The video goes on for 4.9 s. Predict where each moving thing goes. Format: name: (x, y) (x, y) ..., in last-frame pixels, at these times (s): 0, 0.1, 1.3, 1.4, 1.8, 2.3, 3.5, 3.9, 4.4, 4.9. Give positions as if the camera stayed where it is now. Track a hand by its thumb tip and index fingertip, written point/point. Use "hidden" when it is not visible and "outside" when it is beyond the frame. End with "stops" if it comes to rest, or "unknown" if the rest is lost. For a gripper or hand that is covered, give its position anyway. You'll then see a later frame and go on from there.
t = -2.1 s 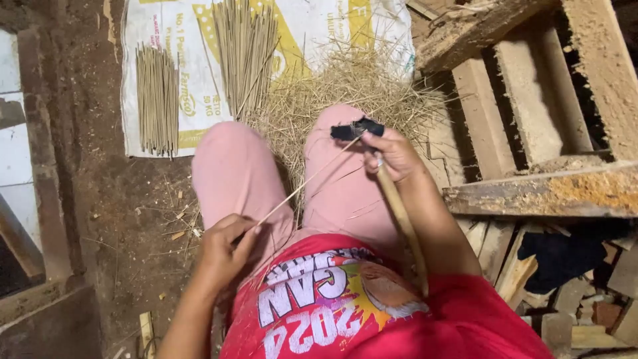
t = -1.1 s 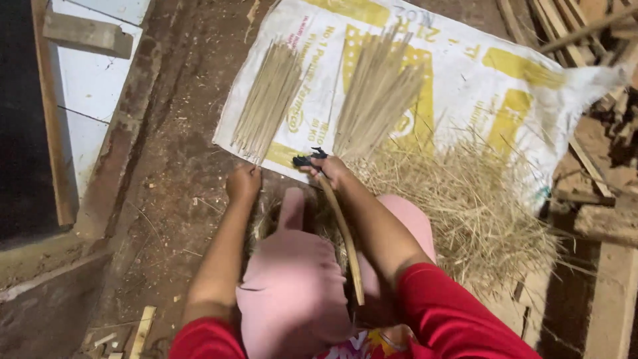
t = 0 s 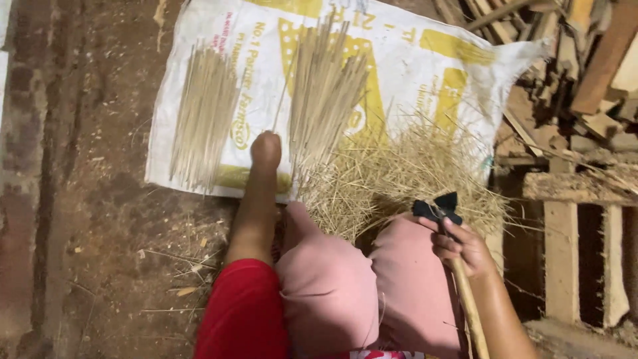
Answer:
knife with long wooden handle: (466, 294) (481, 312) outside outside (515, 357) outside outside (534, 358) (529, 357) outside
thin bamboo stick: (283, 90) (270, 108) (452, 311) (463, 304) (458, 290) (458, 275) (454, 283) (458, 294) (449, 289) (463, 280)
left hand: (278, 139)/(275, 139) (274, 151)/(266, 142) outside (398, 356)/(397, 352) (401, 341)/(401, 338) (403, 333)/(407, 327) (399, 333)/(400, 322) (407, 339)/(407, 333) (396, 332)/(393, 329) (409, 328)/(410, 324)
right hand: (446, 223)/(442, 224) (471, 237)/(469, 235) (545, 288)/(553, 282) (580, 278)/(581, 274) (503, 270)/(508, 256) (494, 276)/(497, 271) (537, 265)/(537, 262) (530, 260)/(530, 257) (533, 259)/(530, 251) (435, 299)/(428, 282)

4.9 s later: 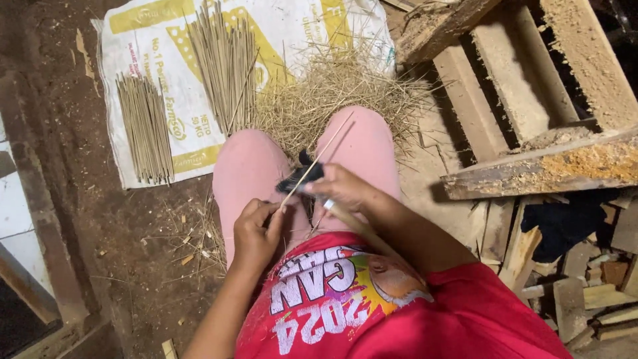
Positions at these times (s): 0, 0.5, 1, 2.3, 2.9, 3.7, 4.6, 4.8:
knife with long wooden handle: (362, 231) (357, 231) (361, 232) (364, 221) (357, 224) (379, 215) (373, 216) (350, 237)
thin bamboo stick: (315, 162) (314, 159) (315, 162) (289, 194) (292, 198) (195, 202) (303, 170) (309, 164)
left hand: (282, 211)/(282, 208) (283, 210)/(283, 208) (284, 207)/(281, 207) (282, 208)/(282, 206) (285, 214)/(287, 219) (171, 198)/(189, 195) (273, 213)/(272, 206) (279, 209)/(276, 207)
right hand: (308, 186)/(306, 179) (299, 183)/(305, 187) (306, 184)/(302, 177) (313, 163)/(313, 161) (299, 174)/(296, 170) (342, 157)/(341, 150) (328, 149)/(328, 148) (294, 190)/(296, 187)

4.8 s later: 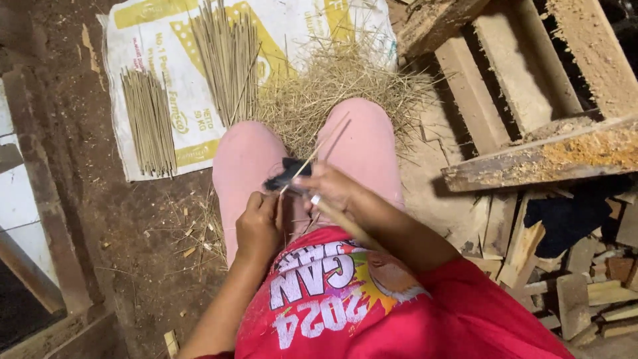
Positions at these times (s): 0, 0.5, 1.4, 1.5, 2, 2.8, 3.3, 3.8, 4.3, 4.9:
knife with long wooden handle: (351, 228) (352, 224) (358, 218) (382, 200) (395, 189) (372, 212) (371, 211) (374, 207) (367, 216) (358, 217)
thin bamboo stick: (312, 156) (309, 159) (305, 163) (306, 165) (306, 167) (306, 166) (305, 167) (306, 168) (305, 176) (287, 197)
left hand: (281, 199)/(278, 197) (280, 205)/(278, 202) (278, 214)/(280, 207) (276, 216)/(278, 210) (277, 218)/(281, 215) (279, 218)/(286, 211) (278, 218)/(288, 213) (278, 223)/(290, 211) (275, 223)/(289, 216) (281, 214)/(286, 212)
right hand: (296, 180)/(299, 178) (299, 173)/(299, 168) (306, 169)/(303, 163) (331, 130)/(331, 125) (355, 104)/(358, 100) (317, 155)/(320, 155) (314, 155)/(314, 152) (317, 152)/(318, 148) (312, 170)/(311, 165) (305, 163)/(304, 160)

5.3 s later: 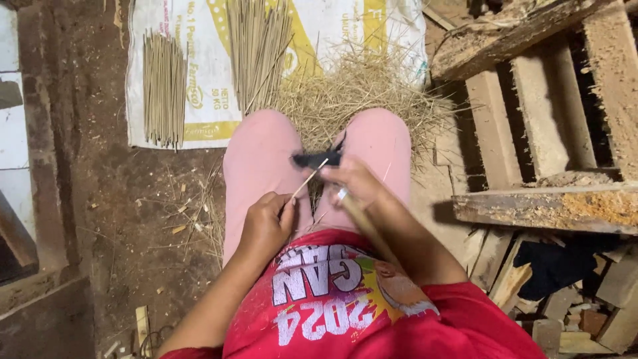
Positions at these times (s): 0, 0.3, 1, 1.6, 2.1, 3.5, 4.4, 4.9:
knife with long wooden handle: (364, 223) (378, 215) (382, 212) (370, 215) (382, 167) (337, 129) (401, 190) (344, 234)
thin bamboo stick: (298, 189) (300, 188) (319, 159) (303, 164) hidden hidden hidden hidden
left hand: (291, 204)/(293, 202) (289, 205)/(291, 202) (275, 208)/(276, 204) (252, 219)/(251, 218) (160, 222)/(161, 218) (232, 123)/(227, 117) (264, 134)/(265, 126) (288, 197)/(289, 196)
right hand: (319, 166)/(322, 167) (344, 156)/(343, 152) (343, 138)/(340, 133) (325, 154)/(324, 151) (367, 89)/(359, 90) (306, 81)/(312, 83) (366, 95)/(369, 95) (299, 185)/(298, 179)

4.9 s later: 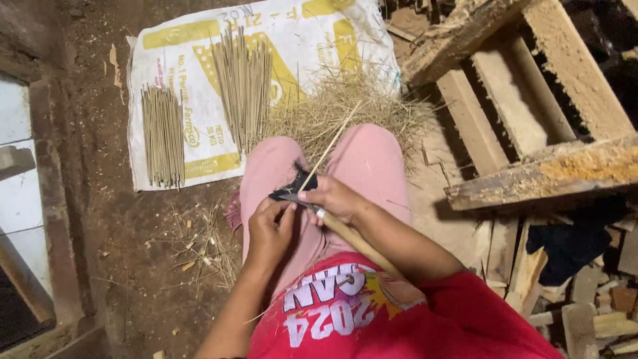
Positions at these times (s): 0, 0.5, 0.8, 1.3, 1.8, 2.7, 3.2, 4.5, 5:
knife with long wooden handle: (351, 237) (363, 243) (402, 204) (403, 203) (389, 210) (394, 209) (389, 203) (401, 204) (400, 203)
thin bamboo stick: (327, 151) (324, 167) (323, 168) (324, 174) (322, 172) (321, 170) (325, 166) (325, 161) (320, 170)
left hand: (293, 208)/(294, 207) (294, 219)/(297, 219) (286, 221)/(291, 221) (287, 226)/(290, 224) (290, 217)/(287, 218) (290, 211)/(288, 208) (291, 219)/(297, 222) (290, 206)/(289, 207) (286, 209)/(285, 209)
right hand: (302, 196)/(300, 191) (305, 206)/(306, 194) (354, 135)/(354, 116) (351, 144)/(343, 126) (338, 150)/(341, 148) (350, 140)/(347, 137) (331, 154)/(327, 134) (358, 127)/(364, 130) (360, 134)/(359, 132)

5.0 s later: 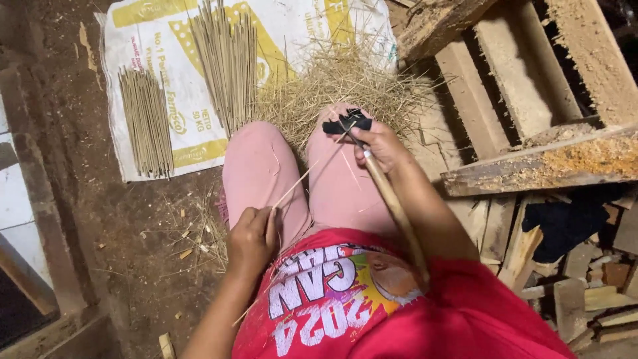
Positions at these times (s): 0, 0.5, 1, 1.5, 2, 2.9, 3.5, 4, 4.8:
knife with long wooden handle: (394, 203) (395, 204) (383, 214) (366, 216) (390, 207) (371, 217) (366, 215) (352, 227) (355, 228)
thin bamboo stick: (310, 169) (309, 169) (305, 172) (290, 187) (288, 204) (264, 189) (302, 170) (306, 168) (311, 171)
left hand: (275, 212)/(273, 211) (272, 213)/(271, 212) (269, 213)/(268, 212) (281, 205)/(281, 202) (285, 215)/(287, 218) (230, 207)/(234, 192) (278, 211)/(278, 206) (277, 216)/(279, 216) (283, 219)/(287, 215)
right hand: (352, 129)/(352, 126) (354, 127)/(351, 124) (335, 148)/(333, 145) (317, 155)/(313, 151) (356, 135)/(355, 128) (330, 150)/(328, 146) (314, 157)/(313, 154) (301, 184)/(299, 178) (297, 177)/(294, 172)

